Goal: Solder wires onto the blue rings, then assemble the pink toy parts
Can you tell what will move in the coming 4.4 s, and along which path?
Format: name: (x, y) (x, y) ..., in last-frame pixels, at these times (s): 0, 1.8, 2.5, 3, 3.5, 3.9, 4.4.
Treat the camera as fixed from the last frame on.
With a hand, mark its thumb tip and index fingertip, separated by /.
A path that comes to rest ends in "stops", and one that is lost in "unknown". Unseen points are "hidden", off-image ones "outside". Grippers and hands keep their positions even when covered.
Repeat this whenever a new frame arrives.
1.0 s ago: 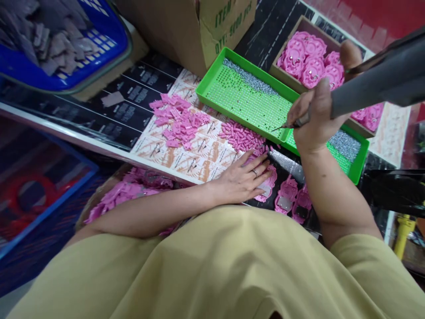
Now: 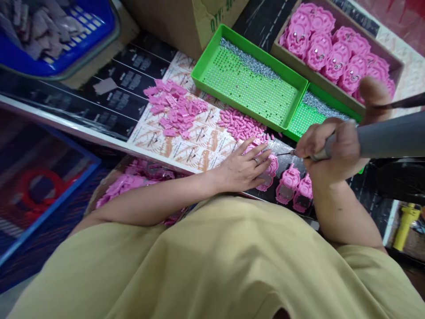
grey electric screwdriver: (379, 140) hidden (424, 196) outside (385, 61) (374, 52) (383, 55)
pink toy part with grey plate: (288, 184) (289, 185) (288, 185) (290, 186) (278, 168) stops
left hand: (265, 178)/(270, 161) (285, 198)/(295, 177) (285, 197)/(296, 175) (285, 200)/(296, 176) (277, 182)/(285, 158) stops

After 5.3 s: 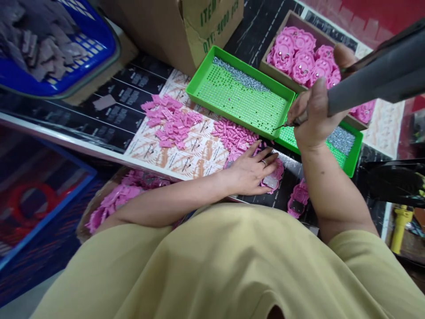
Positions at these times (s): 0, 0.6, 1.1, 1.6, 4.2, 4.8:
grey electric screwdriver: (365, 82) (373, 78) (378, 75) (362, 75) (362, 73) (358, 72)
pink toy part with grey plate: hidden hidden (259, 171) (255, 177) (252, 164) (252, 164)
pink toy part with dark plate: (298, 198) (298, 198) (298, 198) (298, 198) (285, 187) (285, 186)
left hand: (271, 188)/(276, 164) (272, 190)/(277, 164) (272, 170)/(266, 167) (267, 168)/(261, 167) (281, 204)/(291, 179) (281, 204)/(291, 179)

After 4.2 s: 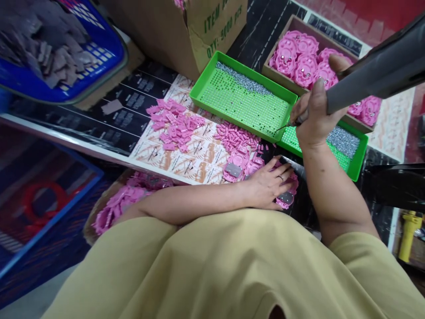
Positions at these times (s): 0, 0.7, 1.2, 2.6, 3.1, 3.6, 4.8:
grey electric screwdriver: (365, 78) (360, 77) (403, 153) (402, 229) hidden hidden hidden
pink toy part with grey plate: (234, 166) (234, 166) (234, 166) (237, 168) (241, 197) (112, 213) hidden
pink toy part with grey plate: (254, 167) (254, 167) (254, 167) (254, 170) (251, 177) (113, 198) hidden
pink toy part with grey plate: (274, 179) (274, 179) (274, 179) (274, 179) (284, 200) (235, 232) hidden
pink toy part with dark plate: (287, 191) (287, 190) (287, 189) (290, 198) (301, 212) (235, 259) hidden
left hand: (283, 208)/(293, 182) (282, 208)/(293, 182) (284, 207)/(293, 183) (251, 205)/(259, 177) (238, 200)/(252, 198) (104, 232)/(104, 217) (133, 233)/(126, 228)
right hand: (319, 83)/(323, 65) (313, 83)/(315, 73) (397, 123)/(383, 120) (268, 212)/(287, 181) (279, 216)/(275, 209) (238, 262)/(222, 275) (211, 235)/(205, 225)

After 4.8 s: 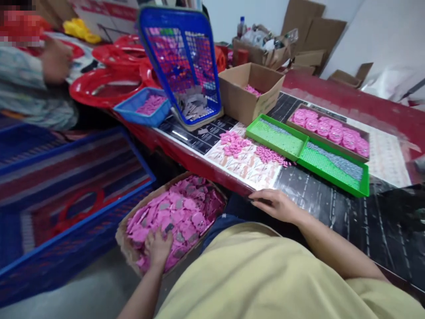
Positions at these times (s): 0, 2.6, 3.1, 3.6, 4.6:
stack of pink toy shells: hidden (345, 126) (345, 126) (346, 125) (373, 102)
left hand: (167, 228)/(160, 226) (241, 157)/(247, 156) (243, 157)/(247, 156) (242, 158)/(247, 157) (241, 160)/(247, 157)
right hand: (253, 204)/(247, 201) (338, 136)/(348, 139) unknown

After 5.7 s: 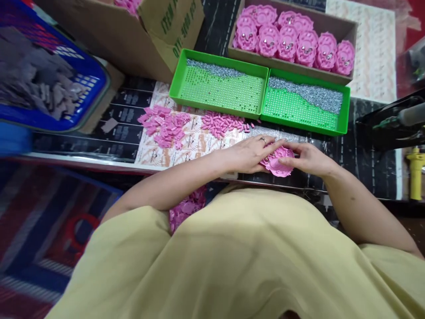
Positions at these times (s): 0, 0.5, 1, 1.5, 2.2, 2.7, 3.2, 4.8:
stack of pink toy shells: (279, 161) (283, 158) (278, 159) (301, 153) (302, 155) (292, 156) (312, 149) (312, 165)
pink toy shell: hidden (253, 142) hidden hidden (227, 160) (240, 160) (245, 154) (229, 153)
pink toy shell: hidden (266, 146) (250, 159) (275, 154) (264, 163) stops
left hand: (266, 166)/(285, 141) (252, 154)/(260, 124) (241, 167)/(239, 142) (270, 165)/(266, 142) (221, 167)/(223, 148) (229, 159)/(237, 155) (252, 170)/(247, 144) (289, 180)/(300, 168)
right hand: (275, 160)/(271, 150) (294, 159)/(284, 146) (276, 166)/(271, 143) (291, 160)/(299, 141) (292, 160)/(301, 142) (284, 161)/(292, 143) (298, 153)/(310, 138) (306, 167)/(311, 150)

